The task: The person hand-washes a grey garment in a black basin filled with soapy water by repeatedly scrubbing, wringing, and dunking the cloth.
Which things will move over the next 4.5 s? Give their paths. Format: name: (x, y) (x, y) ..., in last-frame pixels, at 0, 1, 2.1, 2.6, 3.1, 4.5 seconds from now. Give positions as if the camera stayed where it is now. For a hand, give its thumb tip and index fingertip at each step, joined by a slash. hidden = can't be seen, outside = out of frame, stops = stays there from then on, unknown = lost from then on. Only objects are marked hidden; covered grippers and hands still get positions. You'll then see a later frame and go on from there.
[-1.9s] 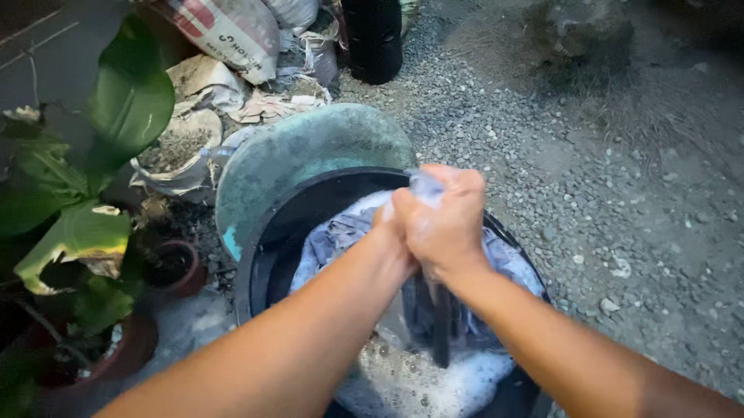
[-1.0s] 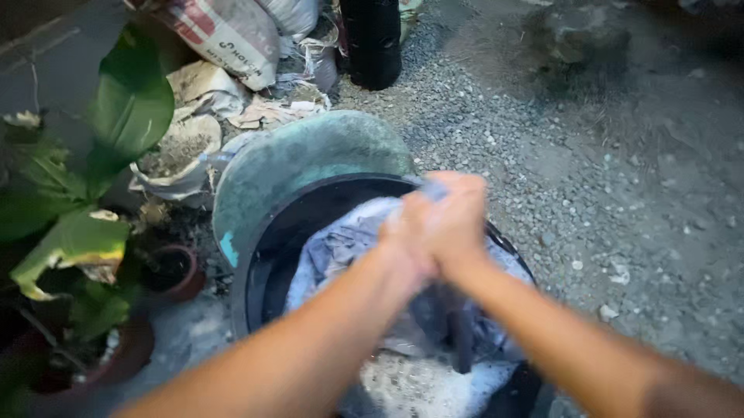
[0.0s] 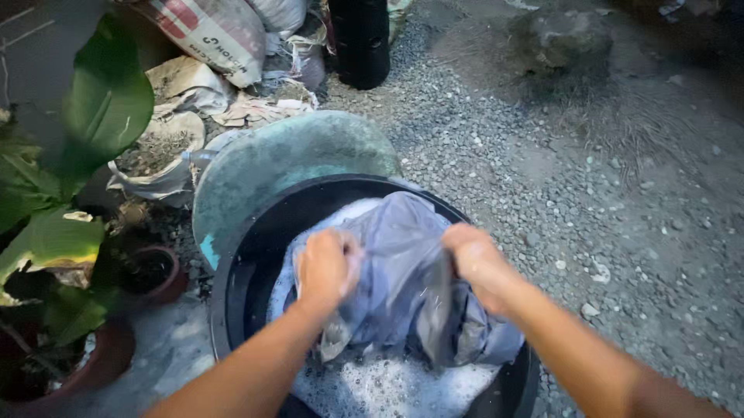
grey garment: (401, 279) (407, 297) (416, 285) (399, 268) (402, 281) (402, 293)
left hand: (361, 249)/(357, 250) (399, 178)/(419, 197) (382, 202)/(405, 217) (333, 128)/(338, 144) (419, 210)/(435, 214) (392, 188)/(417, 192)
right hand: (446, 238)/(441, 243) (410, 198)/(426, 214) (441, 178)/(457, 201) (421, 221)/(416, 201) (435, 172)/(443, 192) (390, 201)/(403, 222)

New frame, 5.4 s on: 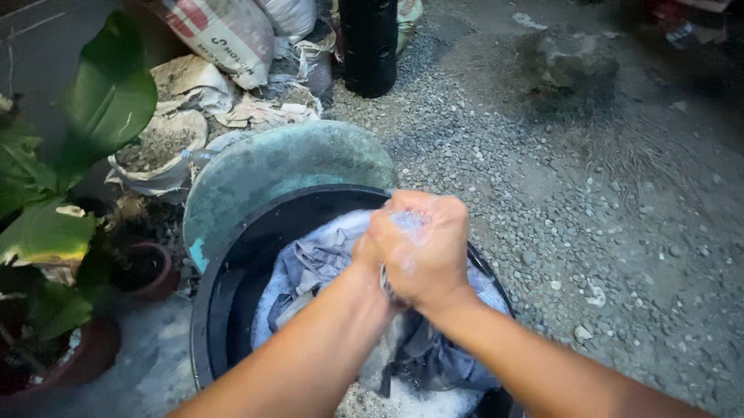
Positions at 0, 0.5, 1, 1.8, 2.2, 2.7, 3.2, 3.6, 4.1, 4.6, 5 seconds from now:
grey garment: (395, 308) (396, 305) (403, 298) (398, 314) (401, 311) (396, 312) (408, 293) (411, 300) (406, 306) (409, 303) (408, 299)
left hand: (395, 209)/(419, 214) (404, 214)/(428, 221) (415, 223)/(438, 231) (394, 205)/(416, 212) (397, 202)/(419, 209) (398, 202)/(418, 210) (361, 187)/(380, 202) (404, 234)/(394, 230) (394, 208)/(418, 219) (422, 222)/(436, 233) (422, 224)/(434, 234)
right hand: (389, 223)/(399, 242) (402, 210)/(409, 221) (415, 203)/(424, 217) (382, 229)/(390, 243) (388, 217)/(397, 235) (383, 218)/(396, 237) (442, 216)/(443, 222) (449, 228)/(439, 216) (388, 207)/(402, 226) (424, 202)/(435, 219) (419, 217)/(433, 231)

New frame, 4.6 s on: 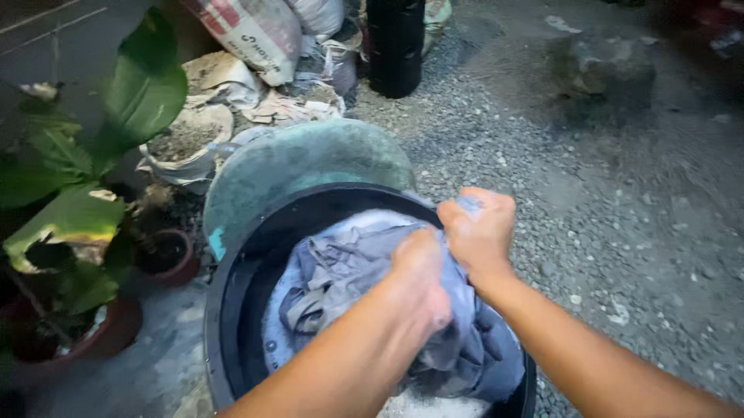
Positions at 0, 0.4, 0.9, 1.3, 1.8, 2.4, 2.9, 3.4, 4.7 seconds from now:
grey garment: (413, 304) (412, 300) (422, 304) (413, 307) (421, 307) (408, 300) (428, 296) (419, 274) (422, 310)
left hand: (431, 223)/(445, 236) (431, 226)/(443, 236) (436, 222)/(445, 231) (432, 222)/(438, 228) (362, 270)/(355, 248) (401, 324)/(391, 322) (427, 259)/(405, 231) (329, 160)/(351, 170) (412, 200)/(418, 210)
right hand: (433, 203)/(443, 221) (426, 219)/(441, 233) (423, 209)/(437, 226) (412, 233)/(427, 248) (464, 289)/(471, 253) (457, 327)/(430, 288) (473, 193)/(454, 213) (479, 219)/(473, 213) (400, 215)/(407, 228)

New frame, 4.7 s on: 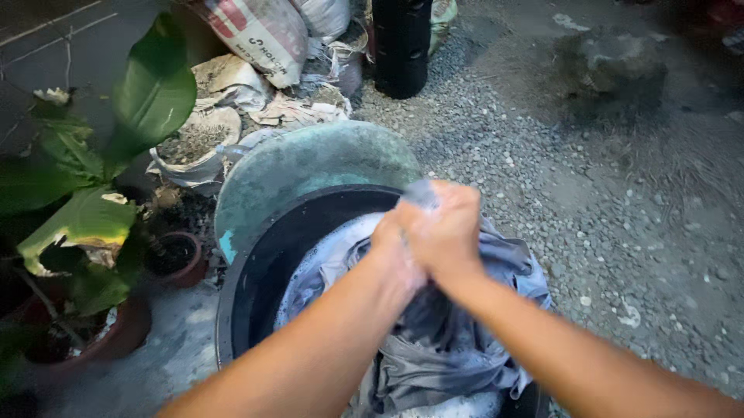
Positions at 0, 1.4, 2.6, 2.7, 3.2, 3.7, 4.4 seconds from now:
grey garment: (430, 308) (428, 311) (413, 286) (422, 291) (405, 267) (417, 290) (413, 294)
left hand: (419, 197)/(425, 207) (400, 218)/(401, 234) (380, 276)/(378, 281) (350, 242)/(351, 258) (339, 141)/(346, 146) (410, 202)/(427, 204) (390, 195)/(408, 197)
right hand: (407, 212)/(415, 225) (387, 242)/(397, 252) (442, 215)/(430, 225) (443, 192)/(433, 204) (416, 245)/(429, 206) (409, 181)/(420, 195) (387, 208)/(397, 221)

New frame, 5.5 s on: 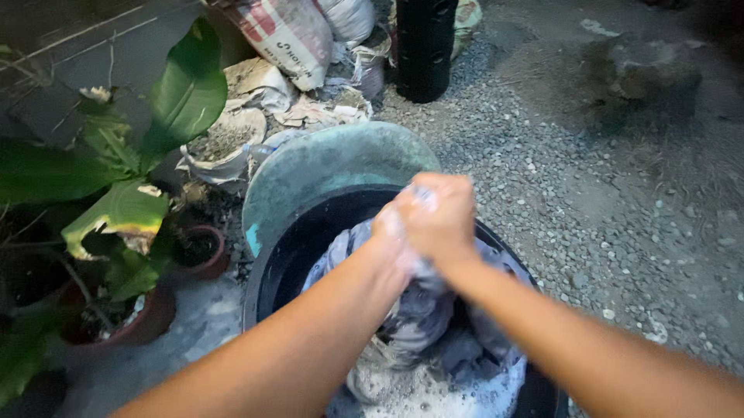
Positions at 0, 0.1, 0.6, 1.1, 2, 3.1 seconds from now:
grey garment: (424, 290) (427, 288) (438, 288) (419, 276) (440, 286) (444, 284)
left hand: (418, 195)/(437, 201) (428, 194)/(447, 200) (420, 191)/(439, 201) (405, 126)/(399, 145) (418, 133)/(433, 137) (433, 161)/(447, 157)
right hand: (408, 199)/(419, 209) (428, 181)/(436, 195) (436, 172)/(453, 185) (414, 154)/(414, 155) (405, 147)/(425, 140) (408, 146)/(422, 144)

